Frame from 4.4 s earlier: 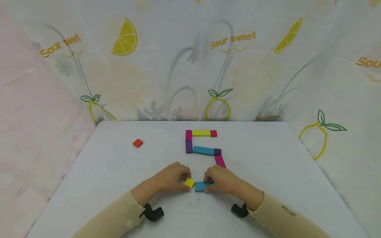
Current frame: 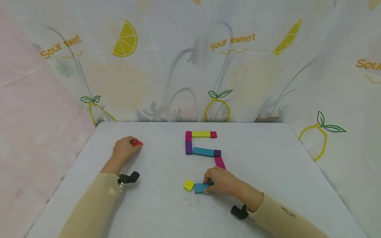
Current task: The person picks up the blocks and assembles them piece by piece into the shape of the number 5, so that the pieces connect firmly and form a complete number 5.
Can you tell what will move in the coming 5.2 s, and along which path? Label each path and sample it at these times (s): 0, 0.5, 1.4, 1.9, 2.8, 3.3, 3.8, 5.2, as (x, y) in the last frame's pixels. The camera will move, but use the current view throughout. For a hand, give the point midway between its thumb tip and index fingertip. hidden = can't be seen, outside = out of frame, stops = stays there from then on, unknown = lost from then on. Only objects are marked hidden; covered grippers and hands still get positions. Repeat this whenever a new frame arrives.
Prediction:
small red square block: (137, 143) (141, 146) (161, 159) (171, 168) (177, 172) (177, 174) (179, 176) (182, 177)
left hand: (134, 143) (139, 146) (159, 159) (170, 169) (176, 175) (176, 176) (178, 178) (181, 179)

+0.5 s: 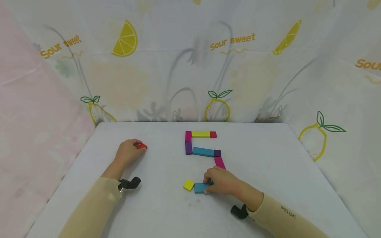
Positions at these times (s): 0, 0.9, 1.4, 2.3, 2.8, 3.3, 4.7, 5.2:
small red square block: (141, 146) (161, 159) (171, 168) (176, 172) (177, 174) (179, 176) (181, 177) (182, 177)
left hand: (139, 146) (159, 159) (170, 168) (176, 174) (176, 176) (178, 178) (181, 179) (181, 178)

